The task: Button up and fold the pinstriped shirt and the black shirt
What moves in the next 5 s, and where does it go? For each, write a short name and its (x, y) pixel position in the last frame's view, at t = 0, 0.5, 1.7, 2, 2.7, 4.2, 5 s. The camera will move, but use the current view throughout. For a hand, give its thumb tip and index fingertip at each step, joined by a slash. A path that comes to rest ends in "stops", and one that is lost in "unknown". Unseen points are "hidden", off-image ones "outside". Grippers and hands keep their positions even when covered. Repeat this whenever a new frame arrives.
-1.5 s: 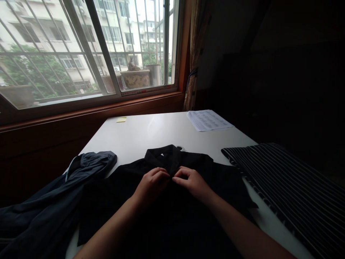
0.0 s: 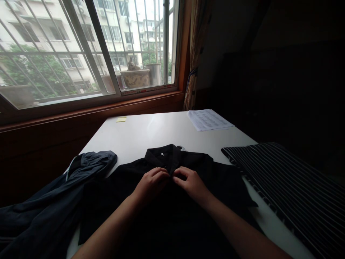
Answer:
left hand: (168, 179)/(170, 178) (168, 179)/(170, 179) (167, 179)/(168, 183) (167, 179)/(169, 183) (167, 177)/(169, 179) (165, 178)/(164, 175) (166, 176)/(164, 174)

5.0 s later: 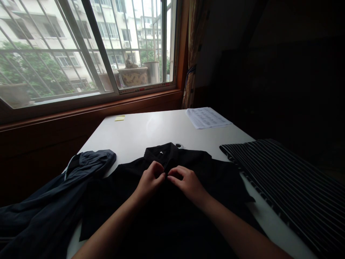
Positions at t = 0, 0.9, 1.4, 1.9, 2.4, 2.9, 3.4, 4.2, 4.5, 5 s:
left hand: (165, 173)/(163, 172) (166, 177)/(166, 171) (167, 176)/(164, 172) (167, 177)/(164, 173) (167, 175)/(163, 173) (168, 174)/(163, 172) (161, 170)/(162, 169) (155, 170)/(159, 164) stops
right hand: (169, 177)/(169, 177) (171, 176)/(171, 177) (172, 175)/(171, 177) (171, 176)/(171, 177) (172, 174)/(172, 176) (172, 174)/(171, 177) (174, 173)/(170, 169) (168, 185)/(163, 175) (168, 184)/(164, 178) (169, 189)/(167, 188)

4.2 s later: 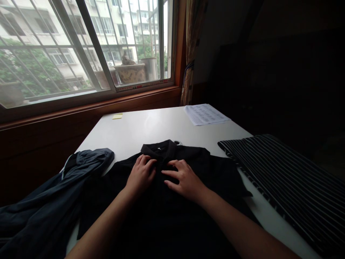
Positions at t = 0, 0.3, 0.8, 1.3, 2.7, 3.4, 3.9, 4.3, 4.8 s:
left hand: (154, 168)/(157, 161) (154, 168)/(157, 162) (154, 168)/(157, 161) (154, 168)/(157, 161) (154, 168)/(157, 161) (155, 168)/(160, 156) (156, 166)/(160, 153) (155, 165)/(160, 154) (155, 166)/(160, 159)
right hand: (166, 182)/(162, 172) (167, 181)/(162, 175) (168, 186)/(166, 184) (170, 192)/(168, 189) (168, 191)/(173, 188) (171, 175)/(167, 167) (174, 173)/(168, 168) (177, 171)/(170, 166) (178, 166)/(172, 161)

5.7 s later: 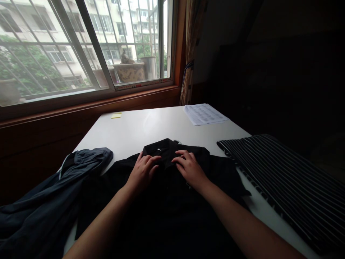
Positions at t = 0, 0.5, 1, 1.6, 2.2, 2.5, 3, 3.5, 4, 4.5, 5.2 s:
left hand: (157, 166)/(161, 159) (158, 168)/(163, 165) (159, 168)/(162, 169) (163, 172)/(163, 171) (163, 172)/(165, 171) (164, 172)/(165, 172) (163, 172)/(163, 169) (164, 172)/(160, 169) (166, 177)/(167, 174) (165, 173)/(165, 173) (165, 174)/(163, 159)
right hand: (178, 164)/(172, 162) (179, 160)/(174, 160) (181, 161)/(175, 162) (174, 171)/(170, 172) (172, 174)/(168, 176) (171, 174)/(168, 176) (172, 172)/(166, 171) (169, 175)/(164, 173) (169, 175)/(166, 172) (169, 172)/(167, 172) (169, 170)/(166, 170)

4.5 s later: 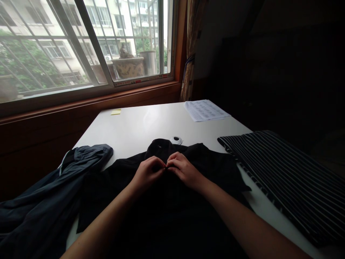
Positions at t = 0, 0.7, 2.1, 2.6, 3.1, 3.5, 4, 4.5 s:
left hand: (165, 169)/(165, 169) (165, 170)/(163, 155) (167, 170)/(166, 169) (166, 169)/(164, 164) (165, 168)/(166, 165) (164, 168)/(164, 165) (164, 167)/(163, 164) (167, 170)/(166, 165)
right hand: (169, 168)/(167, 168) (169, 166)/(166, 166) (171, 166)/(171, 170) (171, 165)/(172, 167) (173, 165)/(172, 163) (173, 162)/(170, 159) (173, 162)/(172, 161) (172, 164)/(171, 163)

